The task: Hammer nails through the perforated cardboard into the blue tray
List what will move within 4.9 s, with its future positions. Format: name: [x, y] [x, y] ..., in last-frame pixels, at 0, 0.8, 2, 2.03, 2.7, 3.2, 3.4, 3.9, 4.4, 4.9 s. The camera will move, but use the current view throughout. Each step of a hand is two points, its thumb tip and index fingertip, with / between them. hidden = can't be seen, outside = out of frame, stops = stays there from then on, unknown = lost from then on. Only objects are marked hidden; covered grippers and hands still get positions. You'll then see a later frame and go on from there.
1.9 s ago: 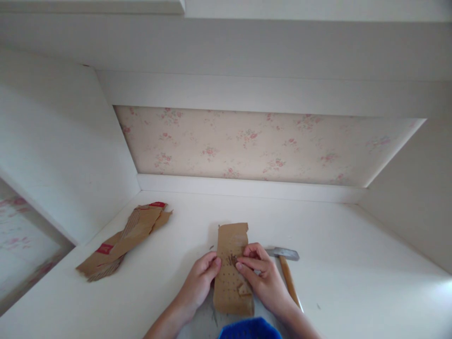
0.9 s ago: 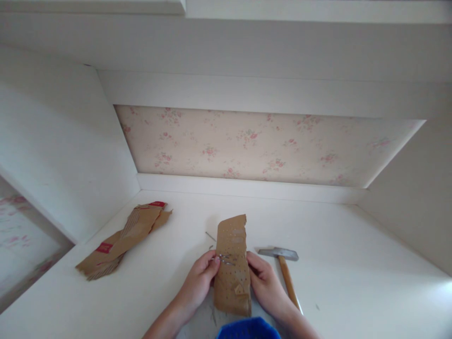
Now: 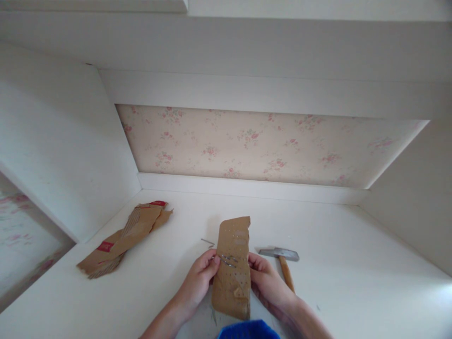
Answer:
bunch of steel nails: [229, 262] [219, 252] [226, 253] [225, 253] [229, 265] [233, 255] [236, 261] [231, 259] [226, 257] [221, 255]
left hand: [224, 256]/[231, 254] [219, 253]/[225, 253] [220, 252]/[223, 250] [220, 252]/[224, 250] [227, 259]/[232, 255] [226, 254]/[229, 253] [228, 258]/[232, 255] [229, 263]/[235, 261] [228, 262]/[235, 262] [222, 254]/[228, 251]
right hand: [236, 269]/[229, 258] [239, 257]/[239, 268] [246, 264]/[235, 264] [246, 262]/[236, 261] [233, 272]/[226, 274] [242, 268]/[238, 264] [237, 267]/[232, 264] [236, 272]/[233, 271] [236, 272]/[232, 272] [253, 255]/[246, 253]

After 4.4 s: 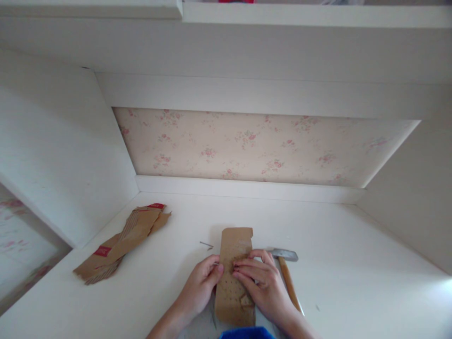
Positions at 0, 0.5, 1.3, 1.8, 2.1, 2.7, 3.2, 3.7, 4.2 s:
perforated cardboard piece: [233, 276] [230, 263] [236, 275] [234, 272] [233, 271] [234, 268] [220, 255] [222, 255] [228, 264]
bunch of steel nails: [225, 259] [221, 257] [228, 269] [224, 265] [220, 265] [223, 266] [237, 258] [239, 260] hidden
left hand: [227, 264]/[234, 264] [222, 256]/[228, 253] [226, 263]/[233, 262] [224, 261]/[229, 257] [223, 262]/[228, 257] [224, 261]/[228, 256] [212, 253]/[213, 249] [214, 253]/[216, 250] [219, 257]/[224, 252]
right hand: [235, 274]/[232, 274] [252, 257]/[245, 255] [231, 273]/[226, 263] [238, 261]/[231, 257] [241, 259]/[232, 258] [243, 257]/[237, 263] [244, 255]/[238, 262] [244, 263]/[236, 258] [241, 272]/[232, 275]

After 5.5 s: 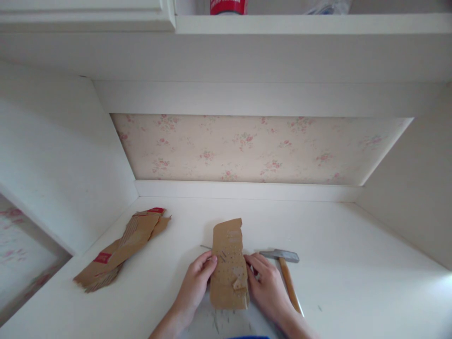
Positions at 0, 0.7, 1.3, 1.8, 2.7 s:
perforated cardboard piece: [229, 265] [234, 272] [232, 271] [236, 273] [209, 248]
left hand: [220, 256]/[224, 252] [229, 265]/[234, 258] [226, 264]/[233, 258] [224, 263]/[231, 260] [205, 250]/[206, 247]
right hand: [246, 264]/[238, 267] [235, 274]/[232, 269] [236, 274]/[230, 271] [238, 263]/[229, 263] [249, 255]/[244, 255]

